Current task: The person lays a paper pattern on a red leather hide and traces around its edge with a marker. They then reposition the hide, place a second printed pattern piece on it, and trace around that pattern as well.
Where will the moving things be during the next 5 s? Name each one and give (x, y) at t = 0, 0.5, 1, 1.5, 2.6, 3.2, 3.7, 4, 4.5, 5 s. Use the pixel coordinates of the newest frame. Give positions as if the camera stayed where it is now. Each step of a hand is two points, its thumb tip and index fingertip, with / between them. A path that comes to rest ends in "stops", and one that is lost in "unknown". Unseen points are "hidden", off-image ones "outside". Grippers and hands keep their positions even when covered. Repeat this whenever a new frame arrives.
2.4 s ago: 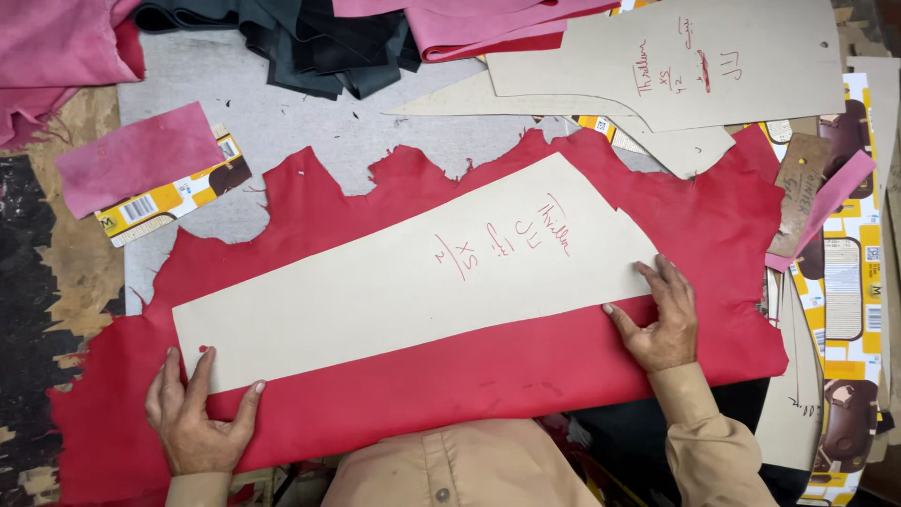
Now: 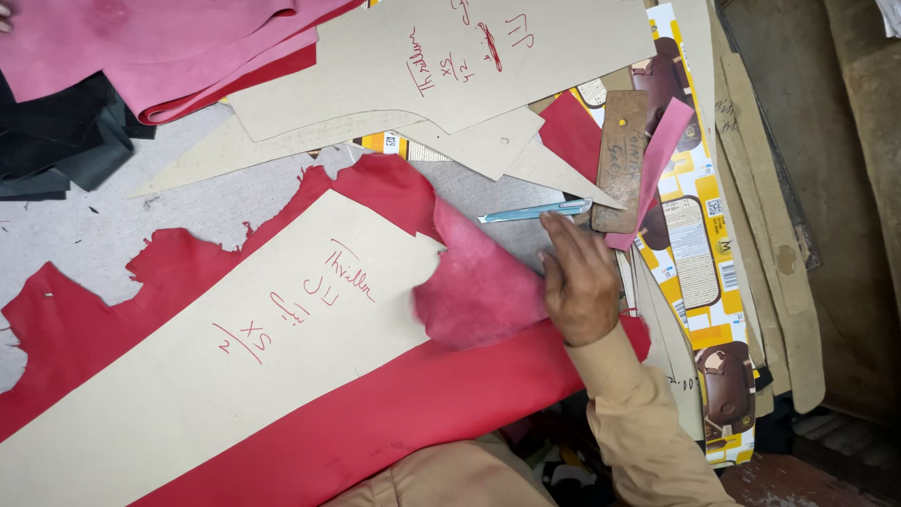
blue utility knife: (535, 213) (525, 295) (500, 318) (499, 313) (498, 309) (499, 309) (499, 306) (505, 304) stops
right hand: (546, 252)/(547, 216) (511, 309)/(524, 257) (484, 305)/(493, 274) (473, 304)/(490, 277) (484, 305)/(490, 287) (485, 305)/(491, 287) (486, 302)/(492, 282) (490, 301)/(496, 279) (499, 297)/(496, 275) (504, 293)/(496, 274)

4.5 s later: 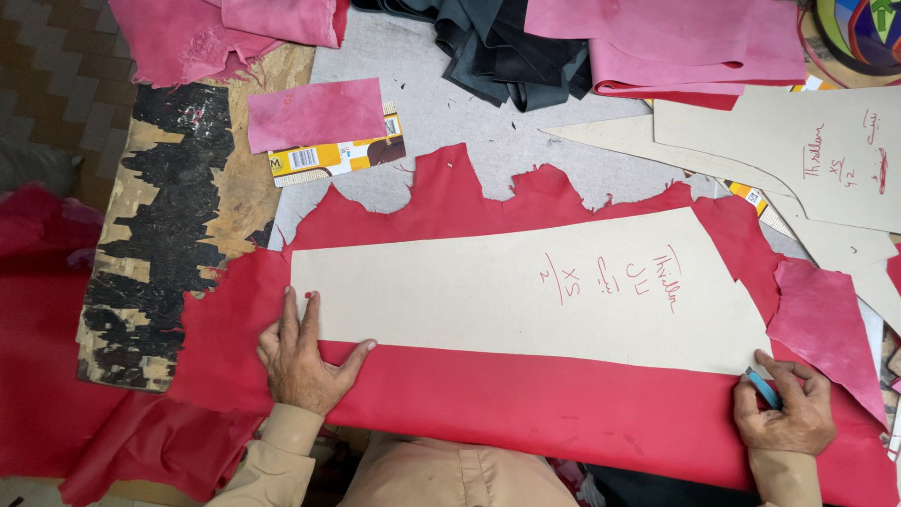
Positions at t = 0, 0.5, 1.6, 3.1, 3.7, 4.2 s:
right hand: (748, 379)/(760, 359) (757, 378)/(761, 358) (772, 377)/(761, 359) (774, 378)/(763, 356) (728, 376)/(763, 361) (727, 376)/(764, 360)

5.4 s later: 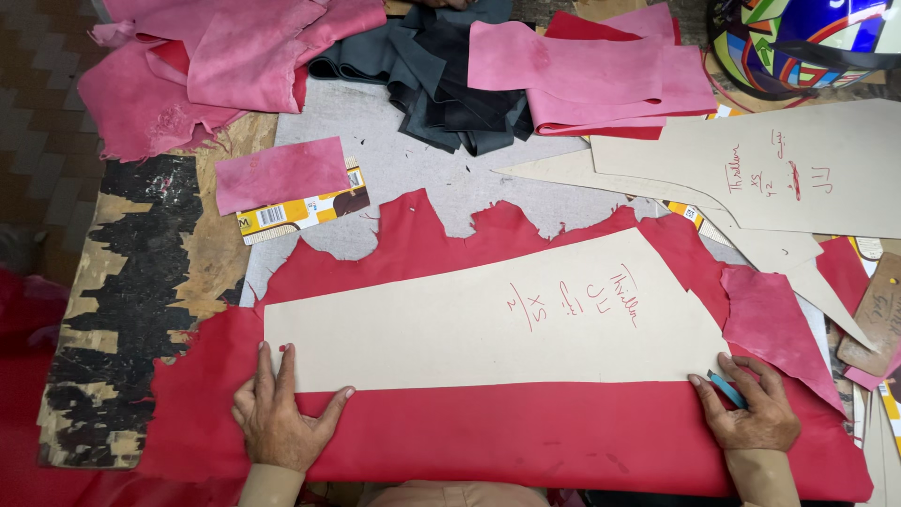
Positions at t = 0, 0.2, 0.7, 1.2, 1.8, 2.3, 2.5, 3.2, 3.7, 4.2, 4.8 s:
blue utility knife: (726, 389) (728, 390) (728, 389) (729, 390) (728, 389) (730, 389) (755, 359) (560, 234) (552, 234) (555, 224) (625, 198)
left hand: (352, 395)/(288, 352) (352, 395)/(289, 350) (353, 395)/(289, 350) (353, 395)/(289, 350) (353, 395)/(291, 350) (351, 397)/(292, 354) (409, 369)/(374, 317) (537, 339)/(567, 284) (543, 333)/(567, 287) stops
right hand: (696, 378)/(722, 364) (695, 376)/(724, 362) (697, 376)/(725, 363) (698, 376)/(725, 361) (695, 378)/(725, 363) (693, 382)/(724, 363) (719, 343)/(744, 327) (553, 250)/(555, 235) (544, 248)/(545, 237) (540, 245)/(543, 234) (601, 207)/(602, 200)

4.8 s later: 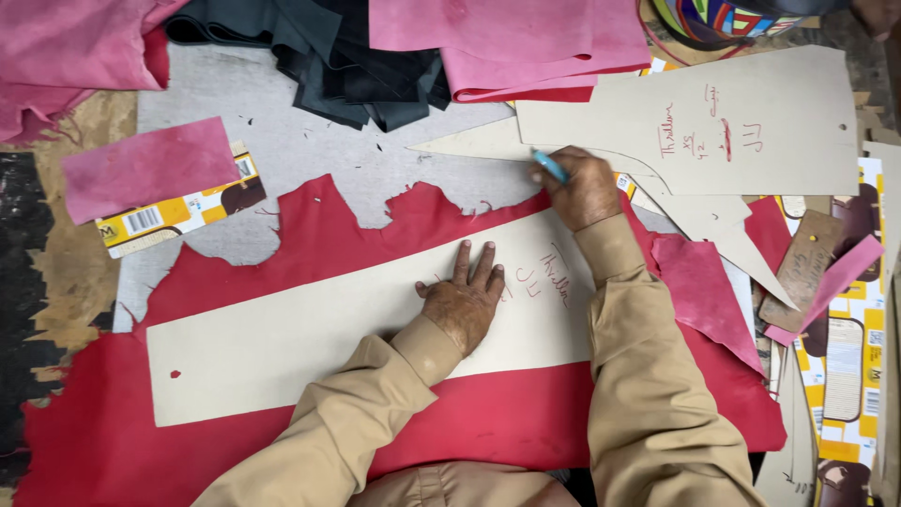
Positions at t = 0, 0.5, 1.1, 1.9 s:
blue utility knife: (552, 168) (574, 172) (642, 319) (644, 371)
left hand: (472, 313)/(498, 263) (457, 337)/(505, 257) (281, 384)/(269, 357) (212, 413)/(185, 386)
right hand: (527, 179)/(528, 171) (544, 188)/(554, 178) (604, 313)/(622, 295) (622, 353)/(640, 333)

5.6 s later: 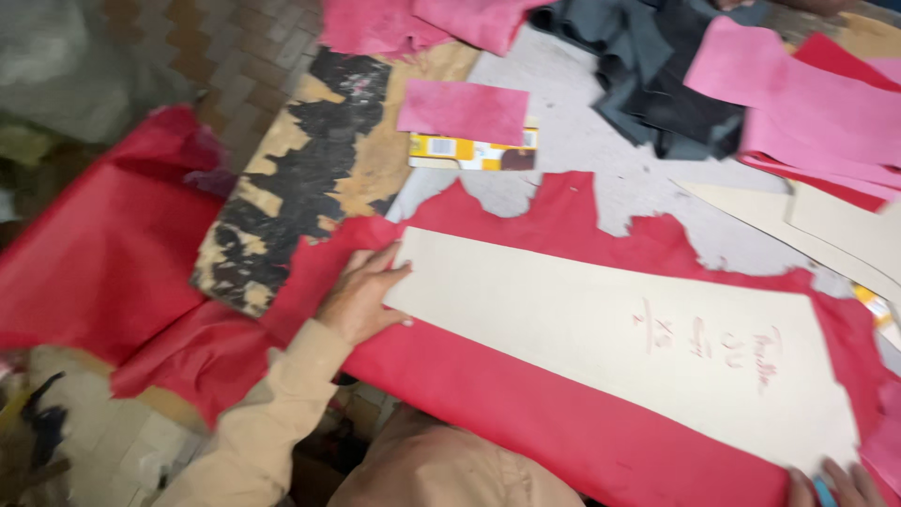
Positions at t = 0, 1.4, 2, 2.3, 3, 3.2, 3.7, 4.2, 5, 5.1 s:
blue utility knife: (824, 491) (824, 501) (821, 498) (831, 494) (561, 158) (433, 214) (407, 241) (414, 229) (450, 136) (474, 139)
left hand: (405, 327)/(407, 266) (410, 320)/(411, 261) (406, 316)/(410, 265) (411, 315)/(426, 272) (509, 342)/(461, 252) (508, 338)/(463, 263) (516, 340)/(478, 276) (514, 342)/(476, 271) (498, 336)/(459, 258) (499, 336)/(458, 259)
right hand: (800, 458)/(839, 455) (793, 473)/(840, 466) (792, 471)/(839, 468) (801, 470)/(851, 471) (552, 182)/(540, 143) (426, 223)/(411, 203) (406, 279)/(380, 280) (410, 286)/(392, 282) (440, 181)/(418, 178) (440, 187)/(428, 174)

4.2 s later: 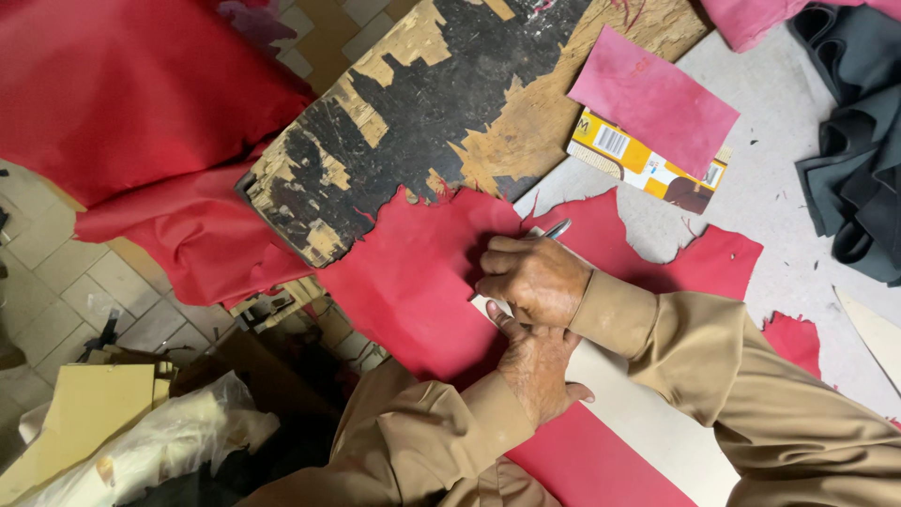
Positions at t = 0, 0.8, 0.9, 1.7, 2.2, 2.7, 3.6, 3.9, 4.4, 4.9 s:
blue utility knife: (542, 239) (644, 148) (669, 165) (547, 205) (584, 266) (591, 266) (717, 355) (774, 398) outside outside
red leather hide: (591, 472) (591, 472) (591, 472) (536, 434) (525, 437) stops
left hand: (589, 396)/(577, 303) (586, 394)/(574, 289) (588, 395)/(573, 291) (582, 387)/(583, 309) (576, 375)/(558, 259) (558, 344)/(546, 243) (573, 391)/(572, 244) (577, 391)/(567, 249) (558, 380)/(544, 242) (564, 388)/(561, 245)
right hand: (511, 304)/(493, 292) (599, 195)/(575, 181) (592, 200)/(585, 179) (539, 207)/(548, 183) (584, 271)/(585, 250) (548, 242)/(550, 235) (681, 335)/(673, 324) (737, 377)/(731, 366) (865, 462)/(863, 448) outside

